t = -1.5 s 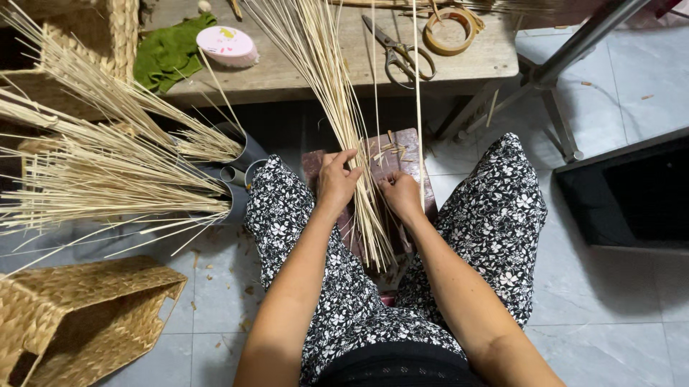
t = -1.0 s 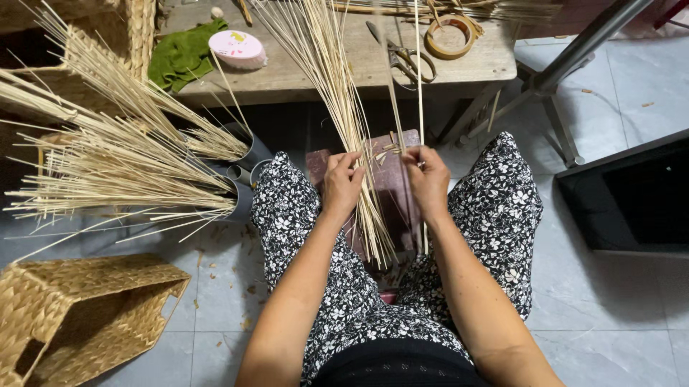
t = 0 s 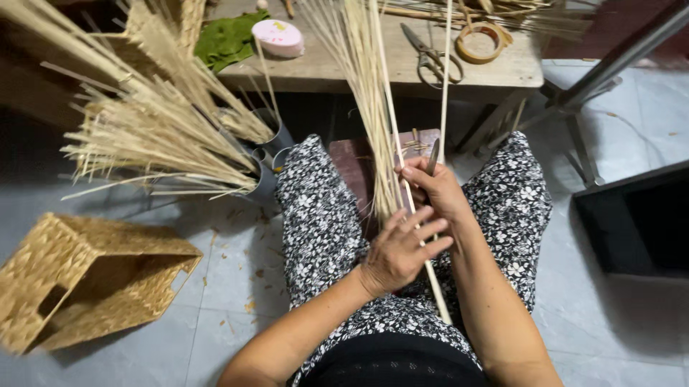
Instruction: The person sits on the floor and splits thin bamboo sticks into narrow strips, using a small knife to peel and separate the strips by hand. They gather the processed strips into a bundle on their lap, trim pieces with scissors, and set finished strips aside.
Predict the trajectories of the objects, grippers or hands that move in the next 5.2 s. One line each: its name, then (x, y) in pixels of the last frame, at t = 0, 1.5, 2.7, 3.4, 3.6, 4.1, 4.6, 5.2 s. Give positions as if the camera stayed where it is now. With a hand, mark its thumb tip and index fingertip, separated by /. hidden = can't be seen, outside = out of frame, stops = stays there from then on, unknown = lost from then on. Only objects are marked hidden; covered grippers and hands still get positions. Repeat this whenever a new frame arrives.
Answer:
small dark-handled knife: (431, 172) (437, 256) (421, 291) (431, 297) (428, 299) (426, 299) (425, 296) (422, 290)
thin bamboo strip: (401, 167) (354, 230) (368, 253) (378, 258) (378, 255) (379, 254) (379, 252) (380, 248)
left hand: (429, 246)/(449, 237) (372, 230)/(385, 208) (383, 256)/(384, 238) (389, 263)/(390, 247) (388, 259)/(391, 242) (388, 259)/(391, 242) (386, 259)/(390, 242) (386, 253)/(387, 240)
right hand: (406, 170)/(401, 169) (442, 234)/(420, 194) (424, 259)/(402, 234) (437, 270)/(414, 244) (434, 267)/(411, 240) (430, 267)/(410, 240) (426, 265)/(408, 242) (418, 255)/(406, 234)

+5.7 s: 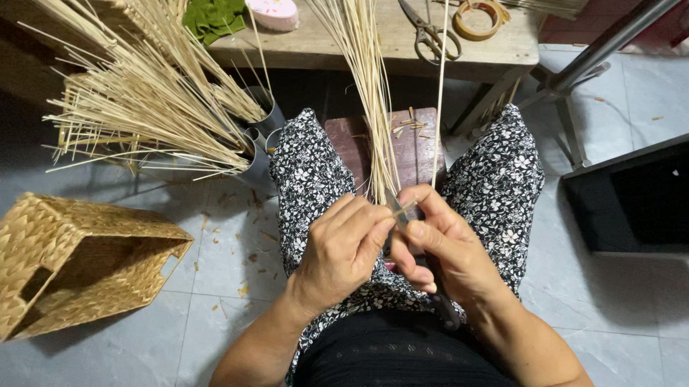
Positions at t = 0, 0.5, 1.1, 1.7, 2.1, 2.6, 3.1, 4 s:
small dark-handled knife: (420, 256) (422, 244) (417, 236) (365, 281) (407, 236) (379, 251) (379, 261) (418, 193)
thin bamboo strip: (385, 218) (386, 213) (387, 199) (362, 174) (403, 147) (373, 137) (380, 135) (389, 142)
left hand: (389, 222)/(386, 216) (382, 221)/(387, 213) (374, 195)/(362, 154) (408, 90)/(406, 91) (386, 171)/(385, 168) (388, 109)/(390, 112) (392, 116)/(391, 123) (390, 125)/(391, 124)
right hand: (413, 220)/(400, 208) (417, 207)/(406, 195) (407, 195)/(394, 188) (325, 249)/(323, 249) (374, 188)/(371, 191) (348, 224)/(351, 227) (344, 239)/(342, 241) (393, 172)/(395, 179)

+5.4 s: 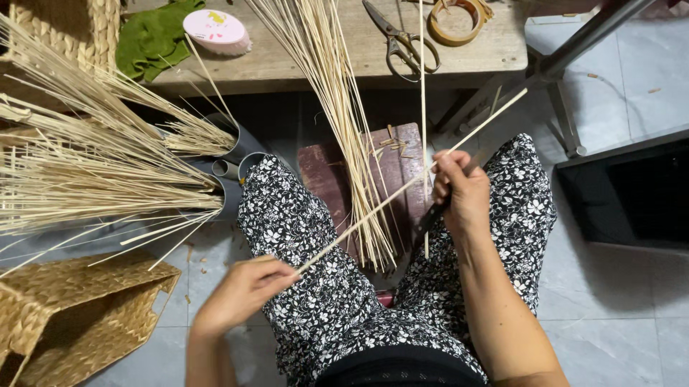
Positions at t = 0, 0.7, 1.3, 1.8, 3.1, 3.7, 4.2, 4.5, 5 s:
small dark-handled knife: (444, 200) (389, 274) (416, 238) (405, 246) (402, 248) (397, 239) (399, 238) (398, 237) (398, 233)
thin bamboo strip: (409, 184) (330, 246) (355, 223) (361, 227) (371, 213) (373, 212) (374, 211) (371, 210) (369, 204)
left hand: (298, 277)/(301, 273) (357, 185)/(363, 173) (368, 219)/(374, 201) (372, 227)/(374, 207) (369, 225)/(371, 205) (369, 217)/(368, 205) (376, 222)/(369, 208) (366, 218)/(365, 209) (361, 216)/(360, 207)
right hand: (439, 159)/(436, 165) (362, 251)/(346, 252) (429, 238)/(405, 196) (415, 243)/(394, 205) (411, 242)/(389, 206) (404, 233)/(385, 203) (405, 230)/(385, 199) (404, 227)/(383, 201) (405, 223)/(387, 198)

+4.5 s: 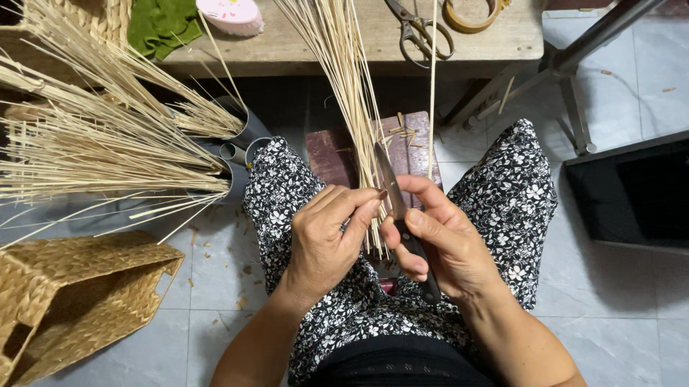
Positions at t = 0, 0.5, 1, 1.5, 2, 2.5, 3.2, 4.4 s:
small dark-handled knife: (405, 223) (405, 218) (400, 222) (397, 242) (395, 211) (461, 132) (424, 136) (411, 178)
thin bamboo strip: (379, 195) (377, 188) (378, 191) (414, 138) (403, 121) (427, 156) (411, 149) (325, 164)
left hand: (374, 202)/(373, 193) (369, 199)/(368, 190) (370, 200)/(367, 187) (374, 246)/(387, 255) (361, 242)/(367, 257) (325, 308)/(321, 318) (417, 170)/(427, 178) (323, 178)/(338, 172)
right hand: (412, 212)/(391, 187) (413, 208)/(395, 183) (415, 213)/(397, 188) (402, 251)/(396, 232) (391, 216)/(392, 183) (451, 140)/(453, 112) (422, 142)/(424, 116) (397, 147)/(400, 140)

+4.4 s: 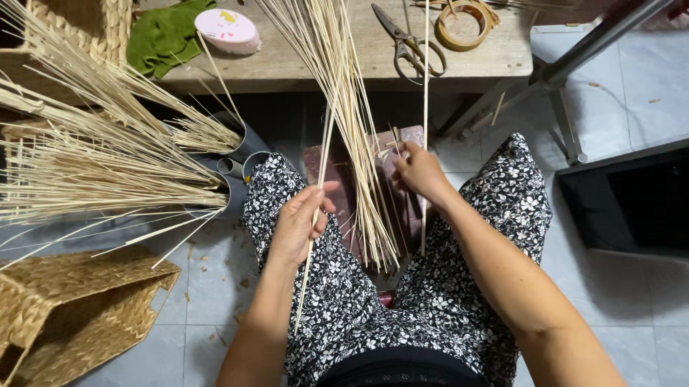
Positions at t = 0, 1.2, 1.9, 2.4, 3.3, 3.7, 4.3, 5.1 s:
thin bamboo strip: (322, 177) (341, 183) (325, 172) (327, 173) (349, 161) (408, 111) (323, 162) (310, 155)
thin bamboo strip: (326, 151) (390, 134) (359, 119) (355, 126) (362, 138) (380, 131) (390, 127) (352, 111)
left hand: (320, 191)/(335, 185) (331, 204)/(342, 193) (323, 201)/(333, 193) (326, 198)/(333, 186) (340, 183)/(348, 180) (337, 183)/(343, 182) (345, 184)/(349, 185) (331, 185)/(336, 179)
right hand: (393, 159)/(395, 152) (403, 117)/(398, 126) (433, 79)/(423, 75) (415, 71)/(414, 48) (379, 103)/(374, 111) (458, 61)/(451, 66) (416, 81)/(410, 88) (417, 72)/(417, 56)

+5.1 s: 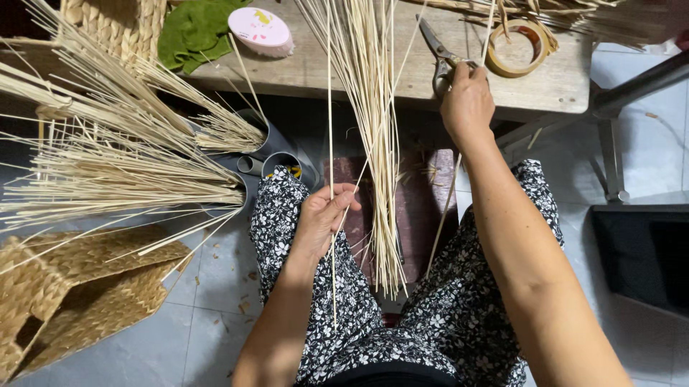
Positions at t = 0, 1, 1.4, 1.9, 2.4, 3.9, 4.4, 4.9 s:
metal scissors: (447, 60) (465, 127) (481, 153) (482, 141) (461, 138) (528, 126) (584, 123) (560, 110)
thin bamboo strip: (331, 161) (334, 150) (355, 156) (294, 112) (282, 83) (464, 111) (326, 111) (241, 119)
thin bamboo strip: (379, 124) (392, 131) (387, 183) (325, 108) (303, 68) stops
left hand: (349, 194)/(354, 188) (350, 187)/(355, 183) (364, 198)/(369, 193) (321, 134)/(322, 127) (306, 81)/(307, 80) (371, 160)/(381, 156) (333, 113)/(352, 108) (249, 128)/(268, 103)
right hand: (455, 84)/(457, 67) (453, 133)/(449, 118) (471, 158)/(464, 154) (473, 146)/(463, 137) (453, 144)/(447, 138) (517, 131)/(512, 113) (574, 136)/(569, 114) (561, 120)/(547, 102)

